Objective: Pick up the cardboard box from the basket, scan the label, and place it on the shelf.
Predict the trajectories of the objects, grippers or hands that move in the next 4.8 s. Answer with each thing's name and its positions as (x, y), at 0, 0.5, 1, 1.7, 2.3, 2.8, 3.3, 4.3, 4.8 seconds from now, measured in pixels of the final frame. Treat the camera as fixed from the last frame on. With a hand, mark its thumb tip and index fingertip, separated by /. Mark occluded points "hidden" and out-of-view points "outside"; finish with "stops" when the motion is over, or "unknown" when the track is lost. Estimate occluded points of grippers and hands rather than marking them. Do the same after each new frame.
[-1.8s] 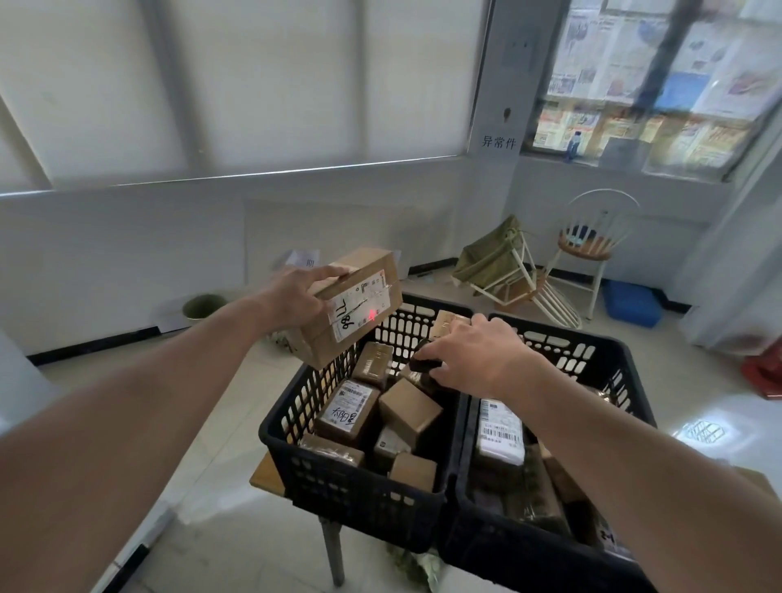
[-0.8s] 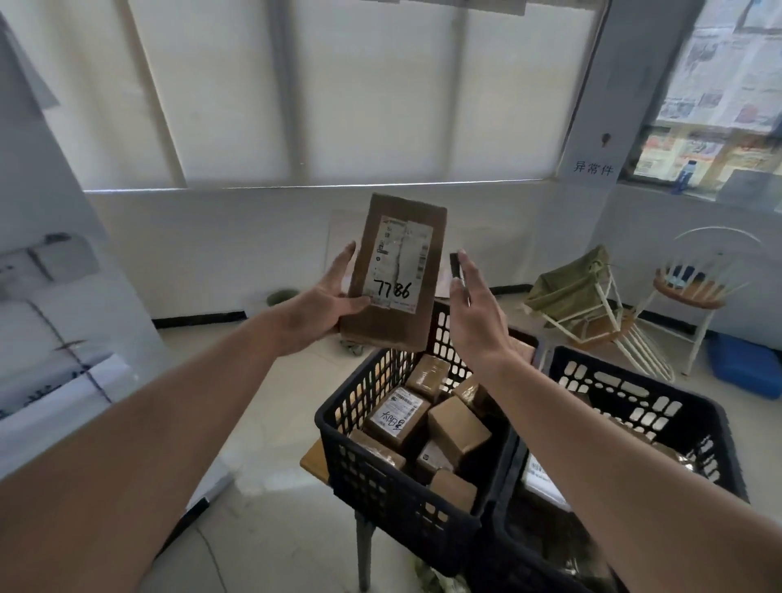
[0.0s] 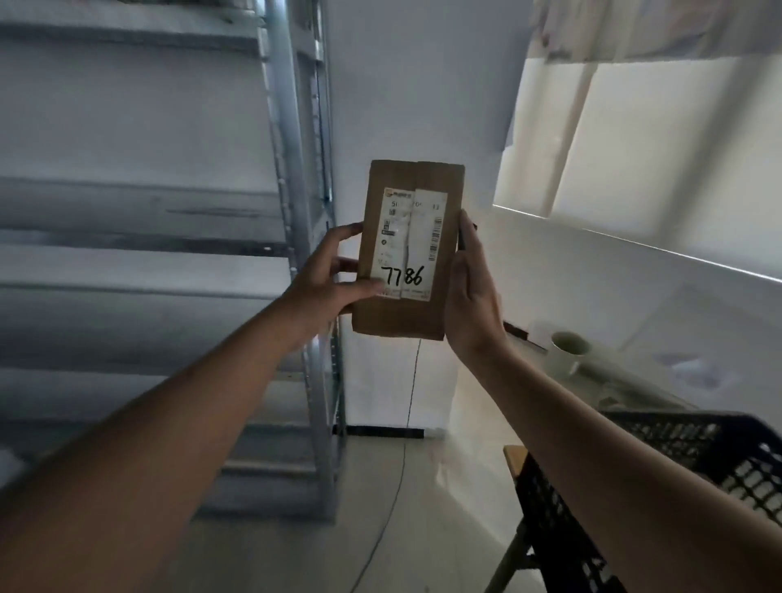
cardboard box marked 7786: (409, 249) (62, 229) outside outside outside outside outside outside outside
black handheld barcode scanner: (466, 230) (123, 198) outside outside outside outside outside outside outside
left hand: (388, 286)/(370, 230) (29, 273)/outside outside outside outside outside outside outside outside
right hand: (461, 256)/(463, 215) (117, 226)/(119, 182) outside outside outside outside outside outside outside

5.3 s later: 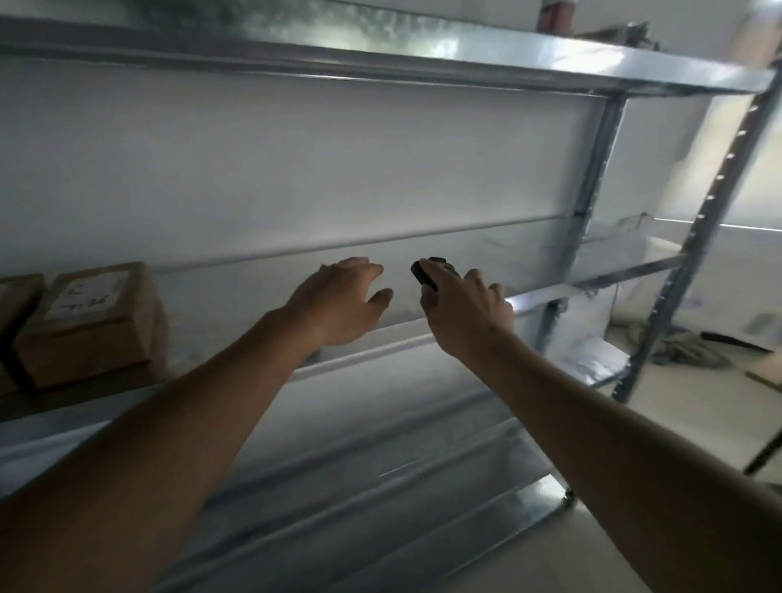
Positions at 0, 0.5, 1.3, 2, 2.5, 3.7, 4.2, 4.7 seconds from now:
black handheld barcode scanner: (428, 271) (691, 302) outside outside outside outside outside outside
left hand: (389, 288)/(378, 261) (647, 304)/(626, 292) outside outside outside outside outside outside
right hand: (426, 284)/(425, 257) (687, 313)/(684, 284) outside outside outside outside outside outside

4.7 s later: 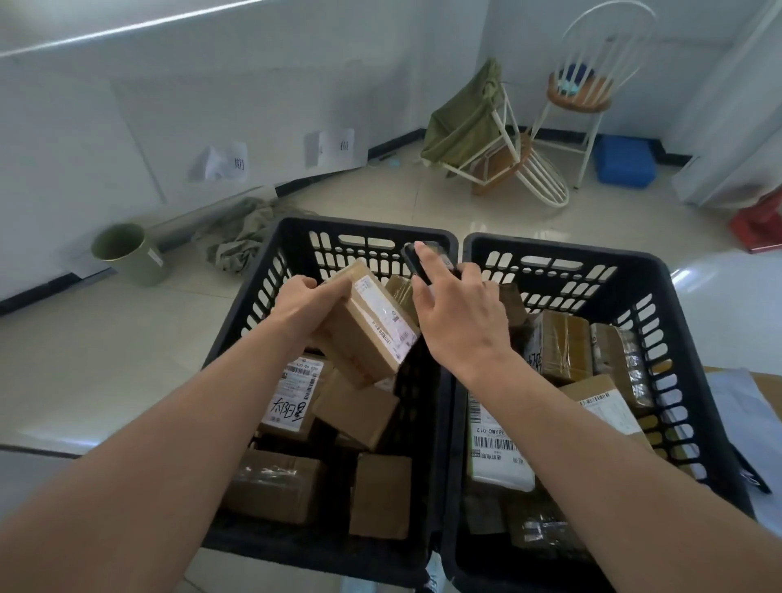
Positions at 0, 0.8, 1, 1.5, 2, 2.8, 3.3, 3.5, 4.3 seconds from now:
cardboard box with torn label: (364, 323) (328, 278) (307, 263) (285, 240) (267, 234) (192, 183) hidden hidden hidden
black handheld barcode scanner: (423, 260) (384, 312) (383, 327) (370, 340) (322, 333) (292, 139) hidden hidden hidden
left hand: (352, 288)/(331, 290) (311, 293)/(284, 221) (283, 284)/(229, 227) (239, 294)/(213, 191) (209, 302)/(198, 206) (140, 334)/(64, 181) unknown
right hand: (417, 275)/(425, 235) (387, 318)/(376, 280) (384, 331)/(373, 296) (366, 339)/(358, 308) (320, 323)/(304, 301) (298, 167)/(289, 56) unknown

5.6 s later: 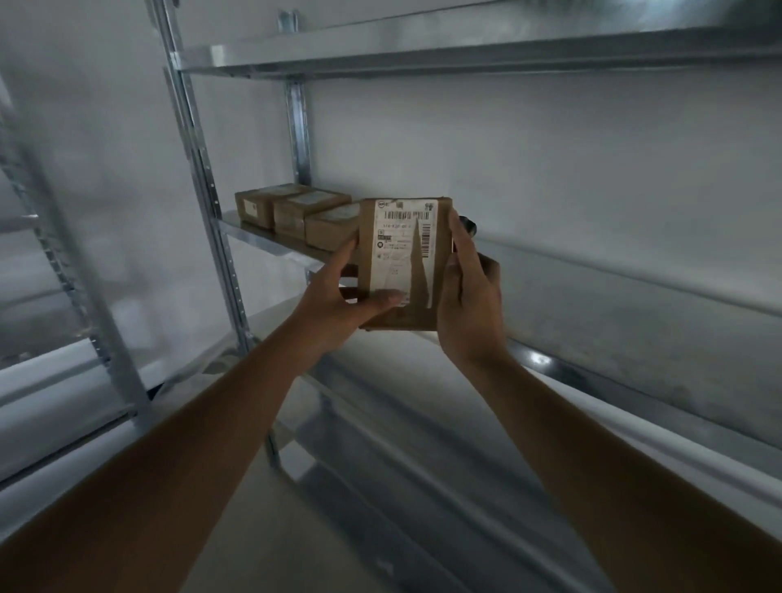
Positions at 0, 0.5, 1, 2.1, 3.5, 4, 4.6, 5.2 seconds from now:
cardboard box with torn label: (404, 263) (377, 213) (390, 220) (368, 232) hidden hidden hidden hidden
black handheld barcode scanner: (467, 227) (424, 197) (429, 214) (414, 201) hidden hidden hidden hidden
left hand: (405, 293)/(372, 232) (370, 257)/(362, 188) (370, 239)/(389, 196) (373, 224)/(377, 219) outside unknown
right hand: (458, 255)/(464, 211) (418, 208)/(423, 179) (427, 208)/(428, 194) (410, 205)/(423, 184) unknown

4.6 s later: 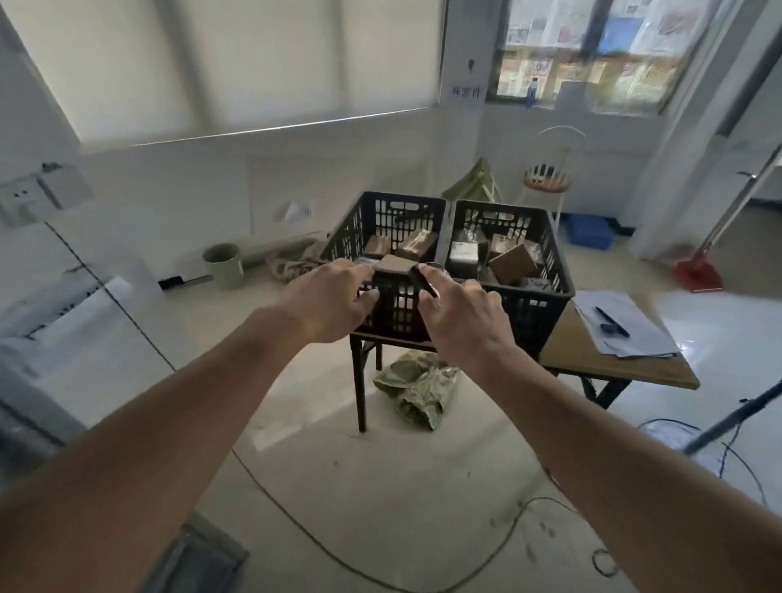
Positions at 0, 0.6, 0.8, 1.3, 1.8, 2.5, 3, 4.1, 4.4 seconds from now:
small cardboard box with barcode label: (395, 265) (395, 265) (395, 265) (395, 265) (397, 265) (398, 226) (394, 206) (380, 167) (376, 159)
black handheld barcode scanner: (424, 280) (414, 216) (410, 211) (410, 218) (407, 230) (417, 206) (419, 205) (405, 180) (394, 170)
left hand: (376, 288)/(370, 265) (384, 220)/(383, 214) (382, 219)/(382, 214) (387, 251)/(394, 238) (388, 275)/(400, 255) (388, 217)/(391, 233) (377, 202)/(382, 217) (380, 183)/(371, 156) (373, 180)/(369, 145)
right hand: (424, 288)/(425, 257) (411, 219)/(414, 206) (408, 213)/(413, 203) (408, 219)/(413, 211) (405, 230)/(411, 224) (415, 206)/(421, 200) (416, 206)/(424, 192) (404, 179)/(410, 168) (394, 168)/(395, 161)

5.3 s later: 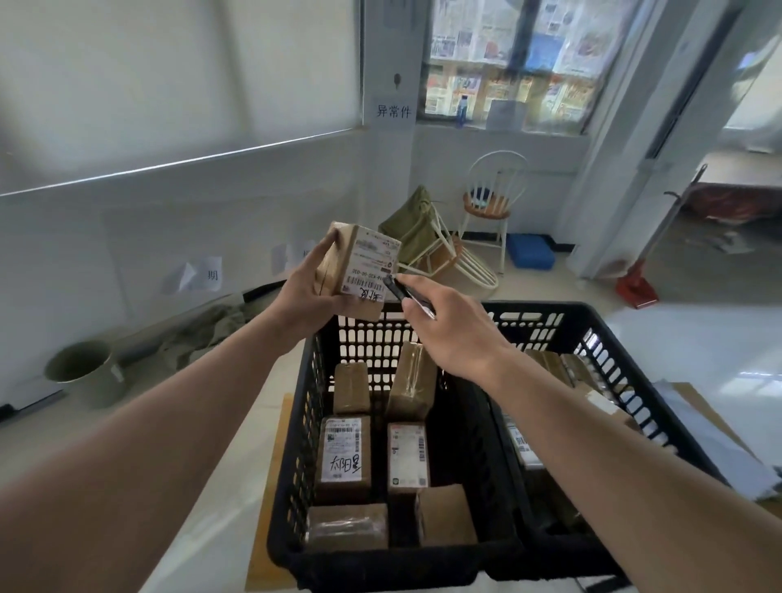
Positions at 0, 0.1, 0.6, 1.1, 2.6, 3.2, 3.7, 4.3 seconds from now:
small cardboard box with barcode label: (358, 269) (357, 260) (352, 223) (276, 318) hidden hidden hidden hidden
black handheld barcode scanner: (404, 291) (417, 274) (396, 196) (309, 213) hidden hidden hidden hidden
left hand: (353, 305)/(337, 233) (355, 296)/(335, 224) (345, 272)/(311, 190) (276, 379)/(135, 248) unknown
right hand: (405, 293)/(399, 263) (411, 274)/(411, 243) (395, 220)/(398, 170) (320, 269)/(291, 192) unknown

